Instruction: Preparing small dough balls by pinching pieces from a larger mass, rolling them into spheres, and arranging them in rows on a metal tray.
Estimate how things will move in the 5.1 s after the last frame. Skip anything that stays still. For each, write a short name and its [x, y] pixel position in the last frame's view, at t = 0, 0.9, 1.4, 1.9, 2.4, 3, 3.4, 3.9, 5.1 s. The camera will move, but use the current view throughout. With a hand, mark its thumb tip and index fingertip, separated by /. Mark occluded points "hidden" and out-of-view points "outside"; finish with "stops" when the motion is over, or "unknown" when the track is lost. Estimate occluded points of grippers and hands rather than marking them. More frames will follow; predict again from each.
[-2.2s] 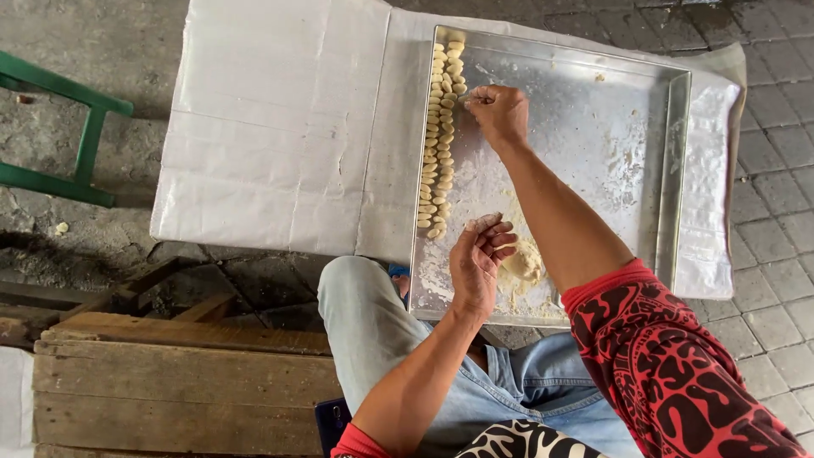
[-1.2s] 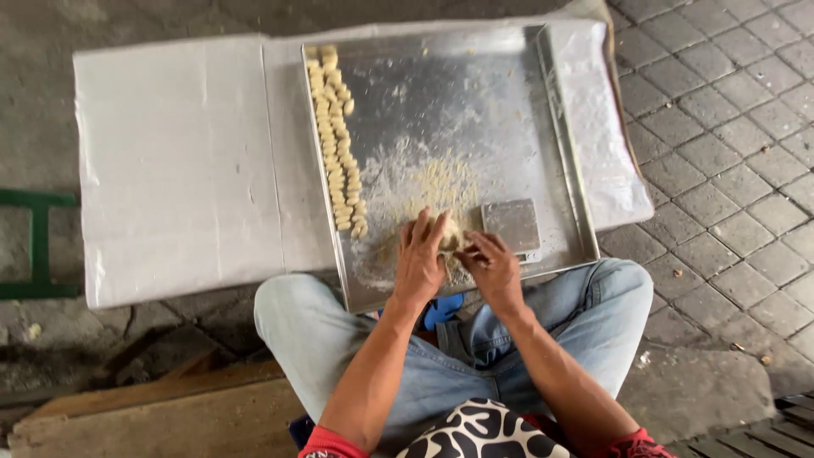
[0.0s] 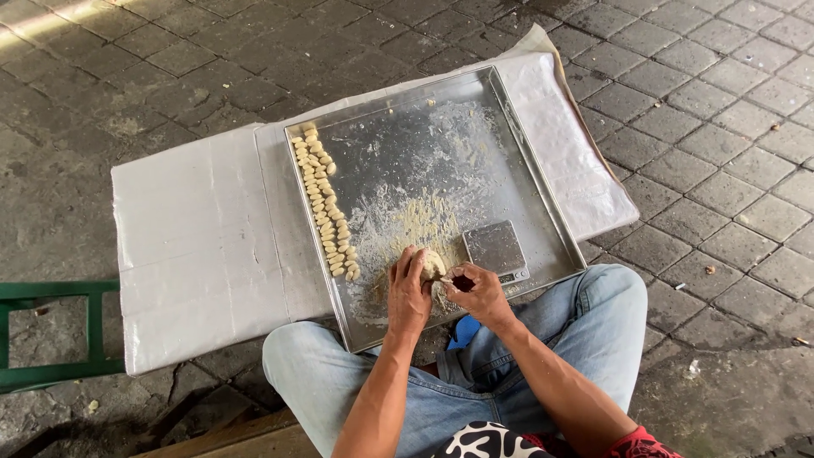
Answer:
small dough piece: [444, 281] [502, 238] [488, 252] [455, 286] [453, 283] [452, 286] [452, 279] [464, 283] [457, 282]
left hand: [428, 282]/[423, 250] [431, 282]/[425, 250] [444, 292]/[442, 265] [451, 285]/[458, 284] [449, 276]/[451, 281] [456, 279]/[455, 287] [458, 292]/[457, 272] [437, 279]/[436, 266] [444, 274]/[452, 278]
right hand: [446, 287]/[451, 284] [503, 243]/[505, 234] [483, 251]/[489, 247] [457, 287]/[457, 281] [456, 286]/[455, 282] [449, 294]/[448, 285] [460, 276]/[459, 296] [460, 278]/[456, 290] [464, 279]/[459, 284]

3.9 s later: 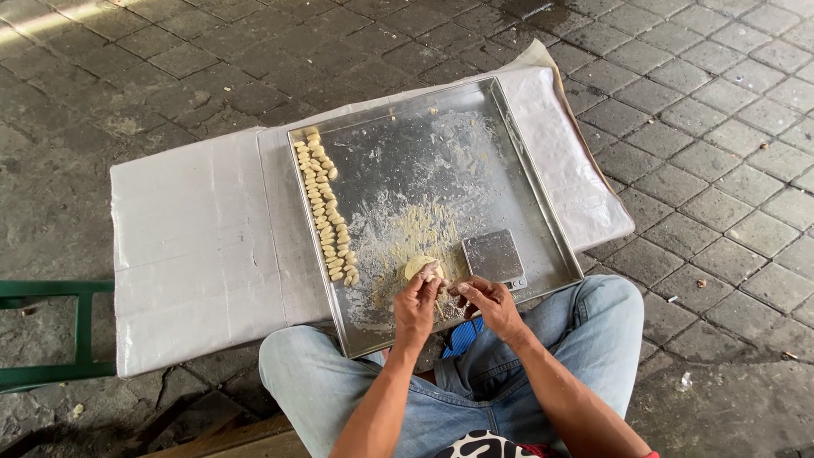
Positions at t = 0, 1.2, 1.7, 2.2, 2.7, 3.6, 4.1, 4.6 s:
small dough piece: [462, 289] [454, 288] [459, 290] [455, 287] [464, 282] [472, 273] stops
left hand: [435, 285]/[434, 272] [442, 279]/[449, 284] [452, 284]/[447, 288] [458, 283]/[460, 297] [443, 270]/[462, 295] [441, 272]/[454, 294] stops
right hand: [458, 284]/[453, 296] [462, 285]/[457, 290] [462, 285]/[457, 289] [448, 304]/[445, 286] [462, 282]/[461, 279] [473, 274]/[476, 267] stops

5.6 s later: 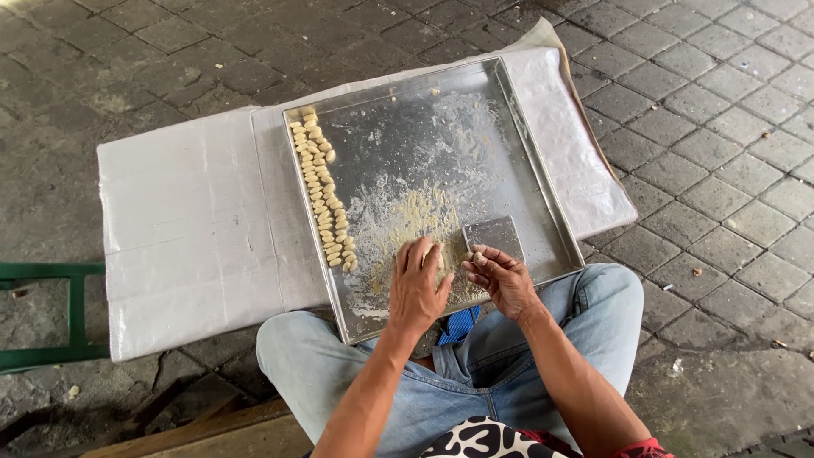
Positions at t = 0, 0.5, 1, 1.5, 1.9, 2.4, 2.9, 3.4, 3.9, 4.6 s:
small dough piece: [477, 257] [481, 253] [481, 248] [405, 200] [334, 163] stops
small dough piece: hidden hidden hidden hidden hidden hidden hidden hidden [446, 273] [490, 252]
left hand: [448, 272]/[440, 246] [444, 274]/[426, 238] [442, 274]/[429, 241] [437, 276]/[429, 245] [431, 272]/[428, 246] [432, 270]/[426, 243] stops
right hand: [478, 261]/[475, 247] [481, 257]/[475, 244] [476, 252]/[474, 241] [390, 202]/[390, 189] [365, 179]/[353, 167] [448, 266]/[447, 253] [432, 278]/[440, 261] [436, 275]/[440, 264] [443, 270]/[448, 263] [497, 254]/[495, 242]

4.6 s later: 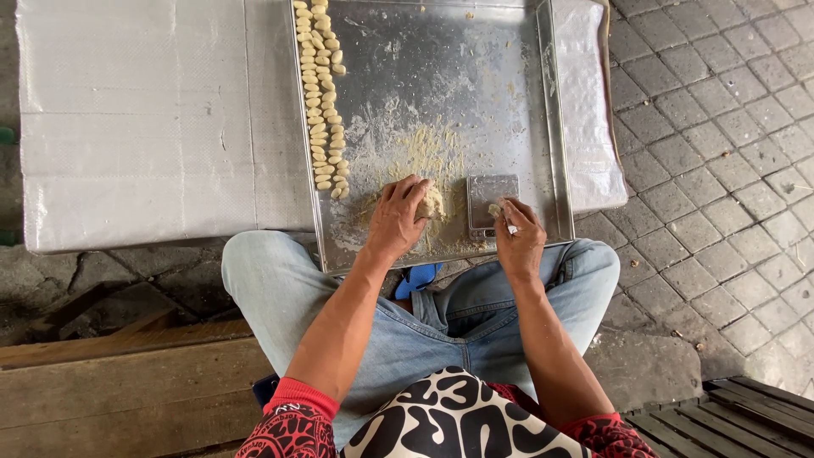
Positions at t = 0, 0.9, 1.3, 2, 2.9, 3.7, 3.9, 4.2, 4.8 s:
small dough piece: [493, 209] [454, 276] [454, 278] [451, 282] [455, 284] [468, 272] [468, 269] [478, 262] [541, 236]
left hand: [425, 220]/[429, 181] [458, 290]/[451, 280] [459, 290]/[452, 288] [442, 280]/[434, 274] [456, 282]/[449, 281] [452, 279]/[450, 289] [446, 276]/[446, 281] [441, 277]/[438, 282] [441, 273]/[435, 276]
right hand: [500, 213]/[502, 200] [456, 272]/[455, 269] [458, 272]/[459, 272] [454, 291]/[452, 282] [455, 304]/[457, 292] [467, 268]/[466, 267] [467, 270]/[466, 262] [471, 267]/[473, 261] [547, 238]/[541, 231]

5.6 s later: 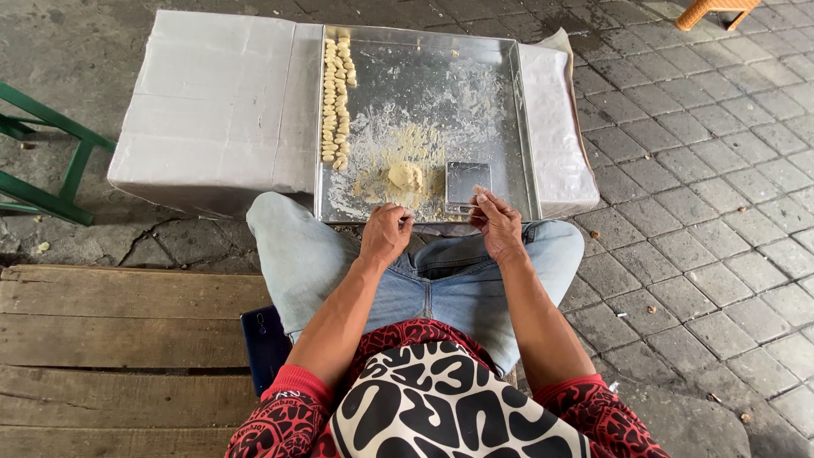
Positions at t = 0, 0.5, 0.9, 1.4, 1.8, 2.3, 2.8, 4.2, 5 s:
small dough piece: [480, 192] [471, 196] [473, 200] [468, 202] [468, 204] hidden hidden hidden hidden
left hand: [411, 220]/[407, 221] [411, 222]/[406, 223] [412, 223]/[406, 223] [411, 223]/[405, 224] [411, 223]/[405, 223] [428, 195]/[431, 186] [480, 197]/[478, 182] [332, 160]/[337, 156] [337, 158]/[334, 156]
right hand: [478, 195]/[477, 191] [471, 199]/[470, 194] [469, 200]/[471, 200] [466, 203]/[470, 203] [465, 205]/[468, 203] [425, 220]/[420, 209] [470, 194]/[474, 159] [470, 157]/[470, 145] [456, 164]/[454, 155]

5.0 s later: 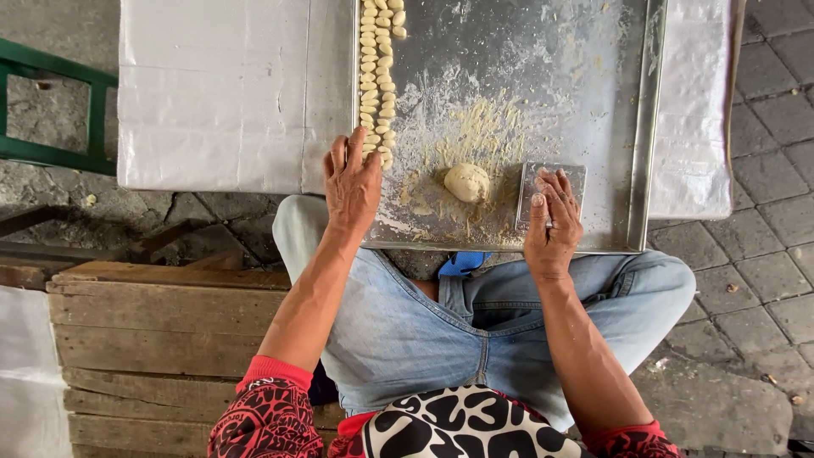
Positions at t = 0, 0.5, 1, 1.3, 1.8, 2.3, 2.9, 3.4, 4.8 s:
small dough piece: hidden hidden hidden hidden [484, 203] [505, 209] [532, 204] [552, 198] [552, 193]
left hand: [376, 162]/[372, 162] [385, 167]/[390, 158] [470, 207]/[476, 175] [471, 202]/[478, 173] [472, 201]/[477, 177] [495, 218]/[498, 206] [487, 208]/[483, 195] [465, 187]/[462, 181] [465, 197]/[474, 185]
right hand: [538, 199]/[536, 180] [497, 203]/[508, 186] [471, 197]/[480, 181] [471, 193]/[480, 181] [484, 205]/[486, 202] [505, 213]/[508, 212] [528, 203]/[537, 207] [552, 200]/[559, 200] [554, 203]/[556, 194]

